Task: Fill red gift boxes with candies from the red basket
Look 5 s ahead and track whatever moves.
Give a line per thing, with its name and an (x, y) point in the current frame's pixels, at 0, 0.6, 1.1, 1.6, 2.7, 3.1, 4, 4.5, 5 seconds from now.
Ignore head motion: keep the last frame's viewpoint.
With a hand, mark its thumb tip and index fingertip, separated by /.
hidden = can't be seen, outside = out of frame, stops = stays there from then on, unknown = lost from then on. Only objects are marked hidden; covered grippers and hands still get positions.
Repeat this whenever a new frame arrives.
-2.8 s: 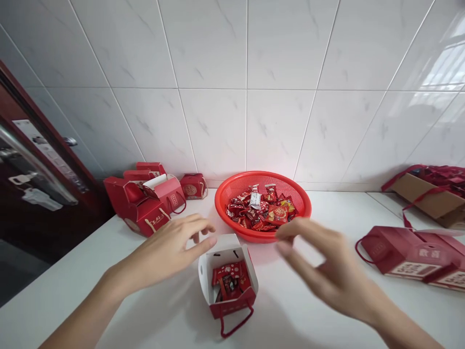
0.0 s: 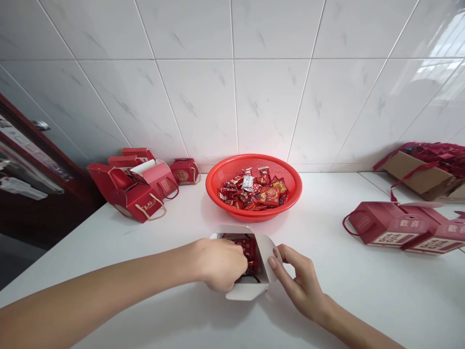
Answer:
red gift box with red cord handles: (248, 265) (252, 263) (250, 259) (252, 256) (252, 255) (255, 255) (256, 254) (257, 261) (259, 265)
left hand: (224, 279)/(232, 285) (233, 278)/(236, 282) (235, 263)/(239, 270) (229, 253)/(229, 268) (223, 246)/(243, 239) (235, 259)/(249, 266) (249, 256)/(253, 225) (259, 272)/(258, 231) (259, 273)/(264, 243)
right hand: (274, 256)/(284, 275) (276, 251)/(287, 271) (273, 249)/(283, 270) (276, 247)/(285, 267) (279, 231)/(287, 252) (284, 246)/(271, 246) (275, 250)/(267, 241) (268, 261)/(264, 249) (270, 264)/(263, 253)

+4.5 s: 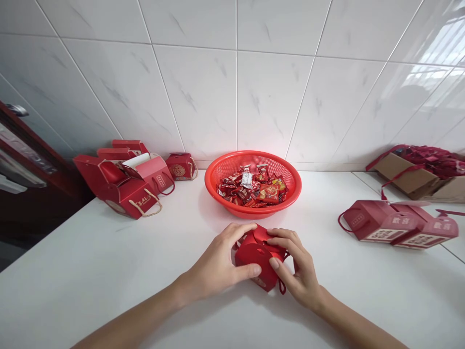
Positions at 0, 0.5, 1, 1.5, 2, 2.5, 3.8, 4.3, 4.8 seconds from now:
red gift box with red cord handles: (260, 257) (262, 261) (263, 259) (266, 258) (265, 257) (265, 253) hidden (375, 224) (375, 224)
red gift box with tan rope handles: (132, 194) (132, 194) (132, 194) (132, 194) (132, 194) (132, 194) (132, 194) (127, 195) (140, 200)
left hand: (261, 267)/(259, 228) (260, 268)/(264, 240) (264, 266)/(264, 239) (262, 269)/(262, 241) (262, 267)/(261, 241) (260, 249)/(264, 234) (209, 203)/(209, 207) (100, 177)/(95, 174) (129, 188)/(124, 184)
right hand: (270, 257)/(266, 245) (271, 260)/(265, 249) (268, 265)/(264, 245) (272, 262)/(265, 244) (271, 259)/(264, 245) (260, 279)/(261, 255) unknown

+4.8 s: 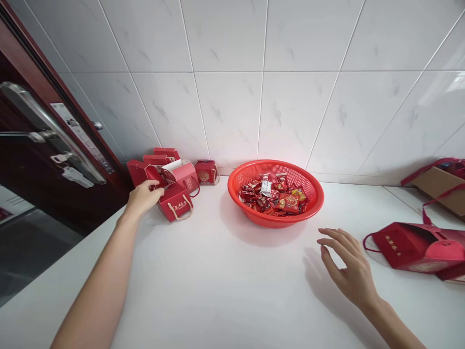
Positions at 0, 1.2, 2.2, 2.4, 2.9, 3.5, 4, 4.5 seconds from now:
red gift box with tan rope handles: (173, 200) (253, 266) (258, 278) (259, 280) (260, 257) (260, 261) (263, 271) (250, 279)
left hand: (166, 189)/(163, 185) (254, 227)/(258, 234) (262, 254)/(252, 267) (249, 293)/(249, 270) (256, 276)/(248, 283) (260, 292)/(265, 257) (259, 305)/(262, 247) (238, 328)/(250, 265)
right hand: (323, 246)/(318, 246) (270, 268)/(258, 260) (284, 247)/(268, 250) (286, 246)/(268, 247) (288, 253)/(263, 236) (283, 259)/(266, 240) (296, 277)/(299, 283) (281, 304)/(264, 262)

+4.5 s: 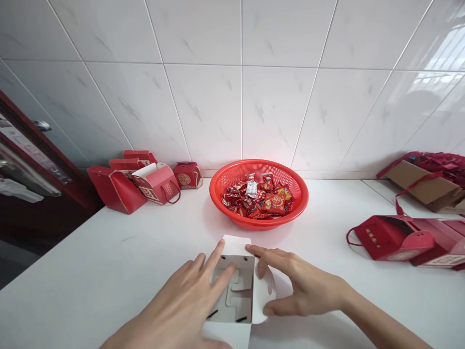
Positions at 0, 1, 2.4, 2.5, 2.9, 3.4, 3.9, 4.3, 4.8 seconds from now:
red gift box with tan rope handles: (236, 291) (238, 270) (238, 266) stops
red and gold candy packet: (274, 204) (272, 201) (275, 181) (275, 181) (275, 181) (276, 182) (274, 186) (269, 198) (269, 198)
small bunch of red wrapped candies: hidden hidden hidden hidden hidden hidden (260, 186) (266, 178) (265, 176)
left hand: outside/(235, 276) (235, 280)/(234, 241) (271, 208)/(263, 199) unknown
right hand: (269, 318)/(249, 273) (272, 215)/(269, 197) (272, 188)/(275, 180) (272, 188)/(275, 180) (272, 190)/(274, 180) (272, 189)/(274, 180) (271, 194)/(272, 178) (267, 185)/(265, 183) (271, 179)/(268, 179)

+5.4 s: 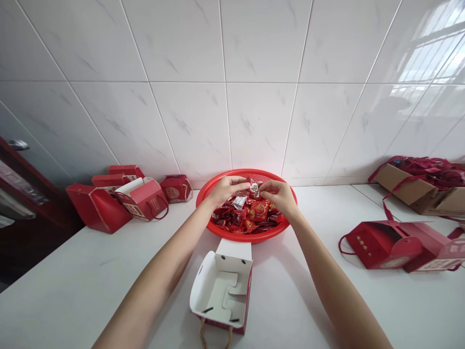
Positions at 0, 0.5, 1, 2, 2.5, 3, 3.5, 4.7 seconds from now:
small bunch of red wrapped candies: (255, 188) (260, 187) (257, 188) (269, 183) (279, 181) stops
left hand: (253, 184)/(250, 186) (243, 185)/(242, 189) (255, 194)/(257, 189) (237, 193)/(239, 191) (244, 195)/(246, 184) (246, 195)/(250, 193) (261, 213)/(265, 201) (247, 193)/(251, 188)
right hand: (258, 192)/(260, 191) (261, 185)/(264, 185) (257, 189)/(261, 185) (270, 180)/(273, 184) (279, 176)/(283, 179) (278, 176)/(283, 179) (279, 178)/(286, 178) (278, 181)/(283, 179)

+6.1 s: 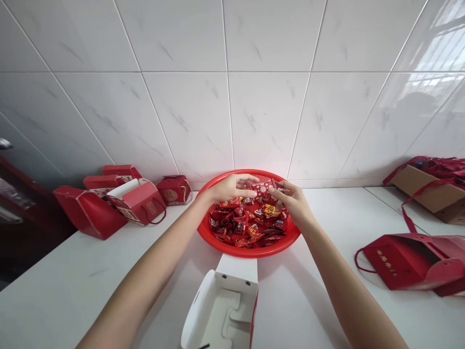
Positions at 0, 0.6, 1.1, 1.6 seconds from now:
left hand: (257, 197)/(260, 188) (243, 209)/(243, 208) (231, 203)/(234, 203) (242, 227)/(249, 224)

